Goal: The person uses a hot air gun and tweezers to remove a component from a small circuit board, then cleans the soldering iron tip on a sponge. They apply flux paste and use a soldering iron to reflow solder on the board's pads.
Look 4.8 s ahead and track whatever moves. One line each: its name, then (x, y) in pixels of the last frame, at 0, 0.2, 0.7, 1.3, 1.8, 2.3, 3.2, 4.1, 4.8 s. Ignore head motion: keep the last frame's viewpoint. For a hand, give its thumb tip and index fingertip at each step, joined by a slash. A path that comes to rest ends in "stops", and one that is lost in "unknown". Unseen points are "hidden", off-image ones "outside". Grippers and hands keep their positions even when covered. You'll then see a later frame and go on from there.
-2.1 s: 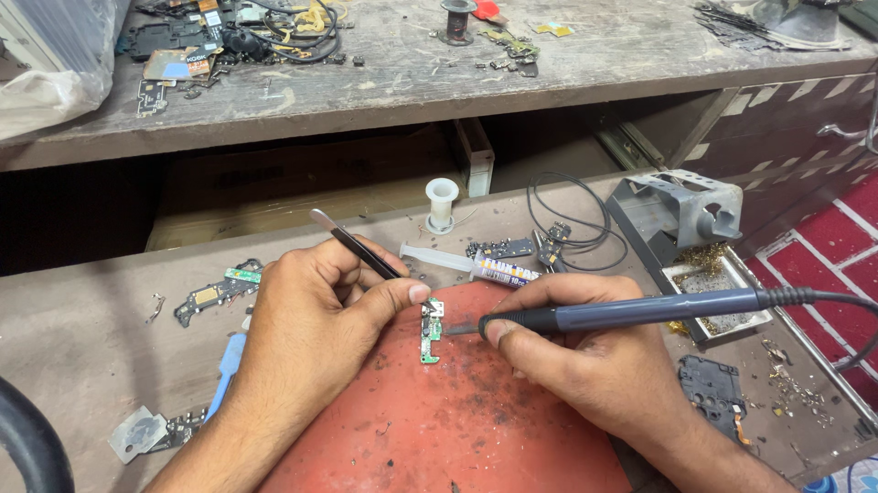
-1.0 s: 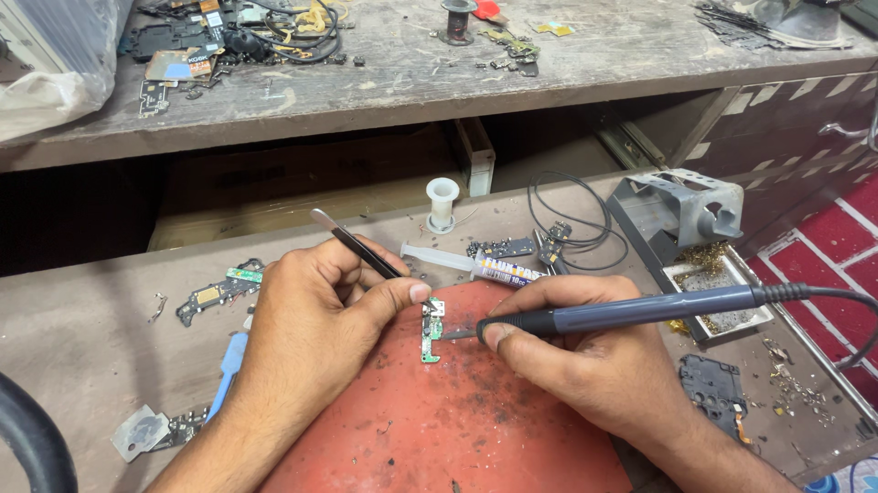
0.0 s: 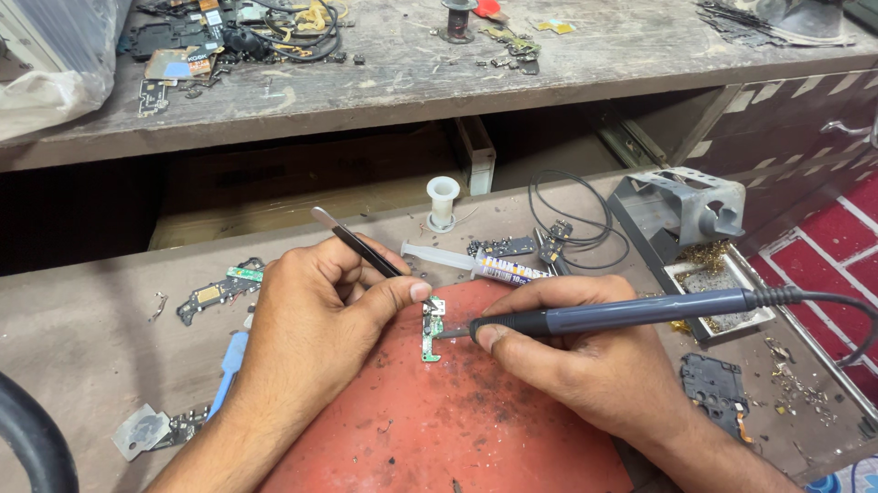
right hand: (493, 337)/(487, 324) (492, 338)/(486, 323) (490, 341)/(483, 323) (498, 347)/(493, 339) (497, 354)/(495, 348) (498, 338)/(493, 329) (491, 337)/(488, 326) (490, 336)/(488, 319) (491, 338)/(485, 319)

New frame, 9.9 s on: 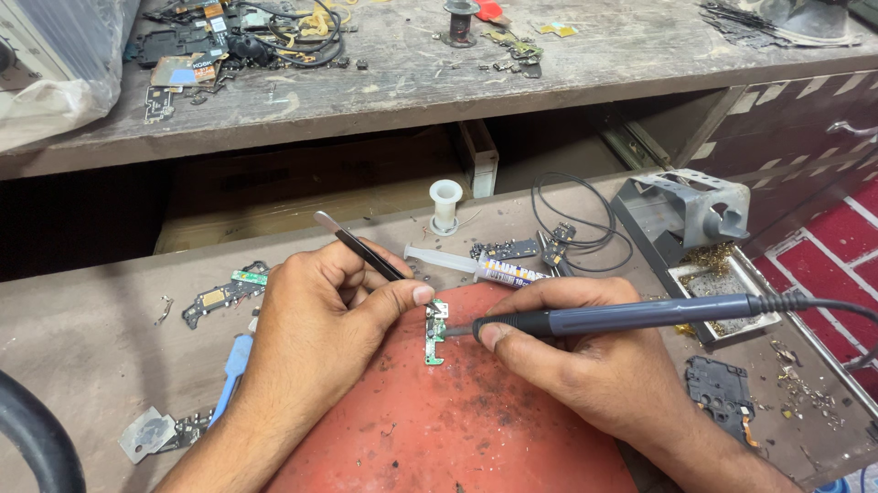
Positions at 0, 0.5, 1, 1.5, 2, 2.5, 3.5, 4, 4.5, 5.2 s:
blue-grey soldering iron: (624, 315) (623, 316) (643, 310) (639, 308) (637, 309) (624, 317) stops
right hand: (492, 336)/(489, 321) (494, 339)/(488, 320) (508, 334)/(511, 338) (505, 329)/(507, 330) (503, 329)/(502, 325) (492, 336)/(489, 323) stops

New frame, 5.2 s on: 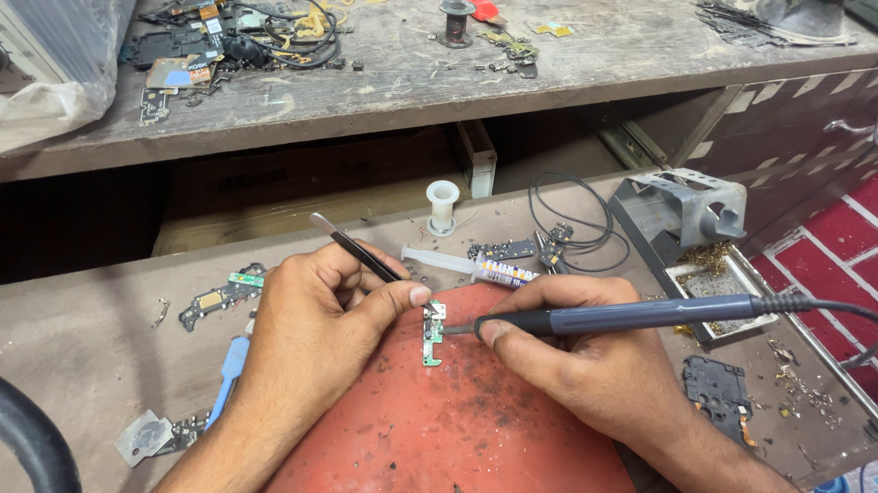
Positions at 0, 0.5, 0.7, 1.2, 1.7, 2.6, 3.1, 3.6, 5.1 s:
right hand: (492, 332)/(492, 319) (493, 332)/(493, 319) (494, 333)/(491, 320) (494, 332)/(495, 324) (488, 329)/(488, 317) (489, 331)/(489, 321) (490, 334)/(490, 323) (485, 346)/(480, 333) (482, 354)/(477, 340)

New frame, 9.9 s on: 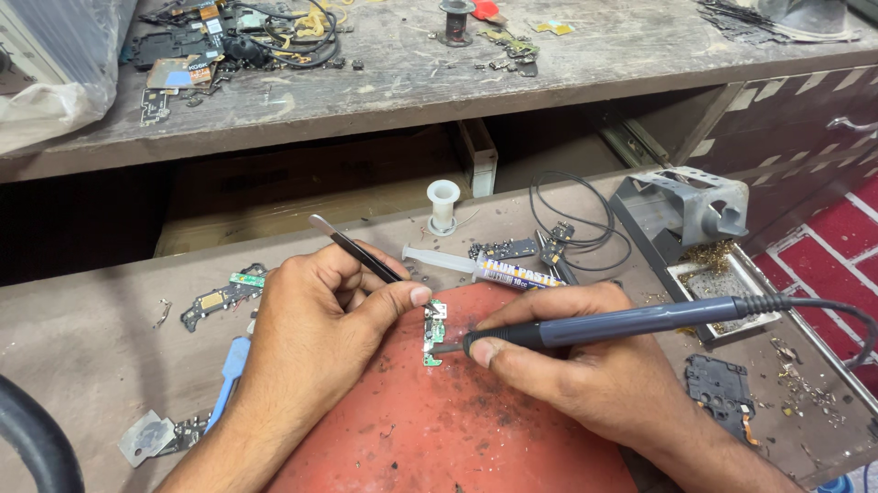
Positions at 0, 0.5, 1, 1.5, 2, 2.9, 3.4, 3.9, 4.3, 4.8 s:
blue-grey soldering iron: (613, 323) (613, 320) (611, 323) (611, 322) (617, 336) (616, 331) (615, 321) (611, 304) (606, 303) (621, 307)
right hand: (489, 356)/(480, 342) (488, 354)/(483, 341) (482, 357)/(476, 341) (484, 352)/(475, 333) (487, 367)/(482, 343) (487, 364)/(480, 344) (486, 352)/(480, 339) (487, 338)/(482, 322) (484, 339)/(480, 323) (495, 338)/(494, 324)

